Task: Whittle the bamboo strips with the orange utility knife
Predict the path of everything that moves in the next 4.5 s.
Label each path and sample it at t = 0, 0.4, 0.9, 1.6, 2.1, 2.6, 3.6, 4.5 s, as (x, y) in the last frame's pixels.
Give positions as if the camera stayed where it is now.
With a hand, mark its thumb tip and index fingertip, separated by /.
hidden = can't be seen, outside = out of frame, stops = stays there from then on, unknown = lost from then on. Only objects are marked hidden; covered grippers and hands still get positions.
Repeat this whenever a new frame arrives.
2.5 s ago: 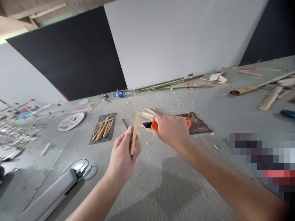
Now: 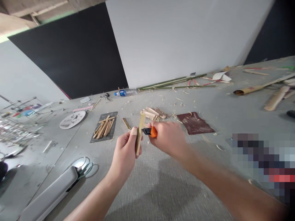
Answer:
orange utility knife: hidden (153, 135) (166, 114) (153, 135) (153, 134) (169, 111) (165, 134) (174, 175)
green-backed bamboo strip: (140, 134) (140, 134) (146, 137) (141, 134) (141, 133) (163, 155) (137, 135) (146, 166)
left hand: (138, 125)/(141, 142) (136, 127)/(140, 146) (144, 130)/(142, 151) (137, 128)/(136, 148) (139, 128)/(138, 148) (157, 138)/(154, 161) (137, 128)/(134, 146) (145, 159)/(144, 180)

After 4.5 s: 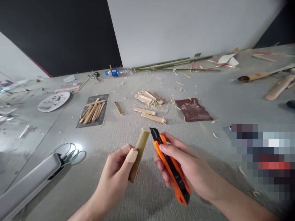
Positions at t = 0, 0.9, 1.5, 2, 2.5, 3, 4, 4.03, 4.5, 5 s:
orange utility knife: (171, 167) (168, 166) (167, 165) (168, 166) (167, 165) (167, 165) (168, 165) (168, 166) (173, 165) (179, 164)
green-backed bamboo strip: (139, 155) (138, 152) (137, 149) (138, 148) (137, 149) (136, 148) (133, 149) (132, 149) (130, 148) (135, 147)
left hand: (138, 148)/(135, 170) (137, 149)/(131, 167) (136, 148)/(130, 164) (135, 150)/(133, 164) (133, 152)/(131, 163) (133, 151)/(131, 164) (137, 150)/(134, 152) (135, 149)/(134, 152) (137, 153)/(134, 152) unknown
right hand: (158, 142)/(157, 148) (155, 142)/(158, 153) (155, 143)/(158, 156) stops

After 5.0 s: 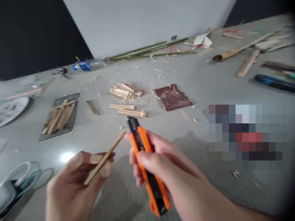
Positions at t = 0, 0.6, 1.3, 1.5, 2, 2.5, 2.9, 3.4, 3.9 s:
orange utility knife: (148, 167) (144, 150) (145, 148) (146, 146) (148, 144) (138, 139) (134, 145) (148, 147) (147, 145)
green-backed bamboo strip: (103, 153) (111, 150) (115, 150) (117, 148) (120, 146) (112, 137) (108, 138) (118, 145) (116, 144)
right hand: (133, 148)/(130, 158) (127, 133)/(130, 133) (129, 133)/(131, 133) (130, 131)/(131, 131) (133, 129)/(132, 126) (132, 136)/(134, 144) (123, 149)/(130, 152) (128, 133)/(138, 142) (130, 135)/(140, 145)

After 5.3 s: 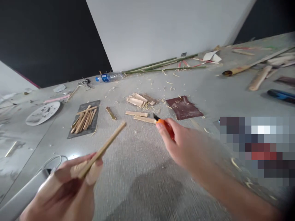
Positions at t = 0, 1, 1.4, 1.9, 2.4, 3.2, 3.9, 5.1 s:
orange utility knife: (165, 127) (150, 158) (148, 161) (163, 130) (161, 142) (152, 163) (149, 159) hidden
green-backed bamboo strip: (103, 150) (130, 147) (130, 150) (120, 155) (124, 148) (131, 152) (128, 151) (120, 143)
left hand: (102, 158)/(95, 156) (126, 156)/(123, 162) (126, 160)/(125, 163) (116, 163)/(111, 167) (121, 158)/(119, 163) (124, 163)/(125, 170) (123, 166)/(122, 167) (111, 146)/(105, 151)
right hand: (158, 126)/(164, 137) (139, 159)/(151, 166) (136, 164)/(149, 170) (153, 134)/(162, 145) (150, 142)/(160, 152) (139, 165)/(150, 173) (138, 160)/(151, 167) unknown

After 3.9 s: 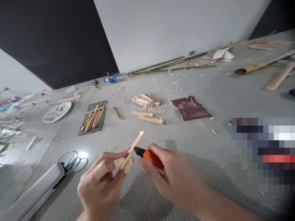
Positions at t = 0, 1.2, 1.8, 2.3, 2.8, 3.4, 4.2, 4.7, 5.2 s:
orange utility knife: (153, 158) hidden (182, 178) (178, 169) (166, 163) (166, 162) (166, 162) (170, 156) (174, 152)
green-backed bamboo strip: (132, 150) (125, 142) (128, 146) (133, 152) (123, 160) (117, 165) (132, 164) (143, 161) (146, 150)
left hand: (127, 164)/(126, 165) (116, 145)/(111, 149) (119, 148)/(115, 150) (129, 149)/(124, 148) (121, 142)/(122, 150) (121, 143)/(128, 150) (136, 153)/(138, 156) (139, 154)/(143, 159) (145, 162)/(144, 167)

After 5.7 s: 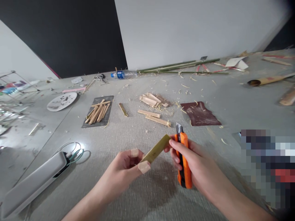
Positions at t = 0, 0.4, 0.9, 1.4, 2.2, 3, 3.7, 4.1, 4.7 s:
orange utility knife: (183, 157) (182, 157) (183, 157) (182, 159) (182, 159) (166, 165) (179, 138) (175, 142) (171, 147)
green-backed bamboo strip: (154, 151) (153, 153) (153, 152) (150, 148) (149, 150) (145, 149) (137, 162) (138, 146) (138, 142)
left hand: (152, 161)/(144, 170) (145, 166)/(140, 170) (149, 164)/(143, 169) (144, 153)/(140, 162) (145, 160)/(139, 159) (137, 160)/(138, 163) (129, 168)/(127, 175) (133, 153)/(129, 155) (129, 145)/(126, 148)
right hand: (169, 139)/(167, 144) (168, 139)/(167, 144) (168, 140)/(167, 148) (167, 140)/(167, 149) (166, 141)/(166, 145) (155, 166)/(160, 166) (170, 138)/(175, 144) (167, 141)/(169, 146) (163, 147)/(167, 158)

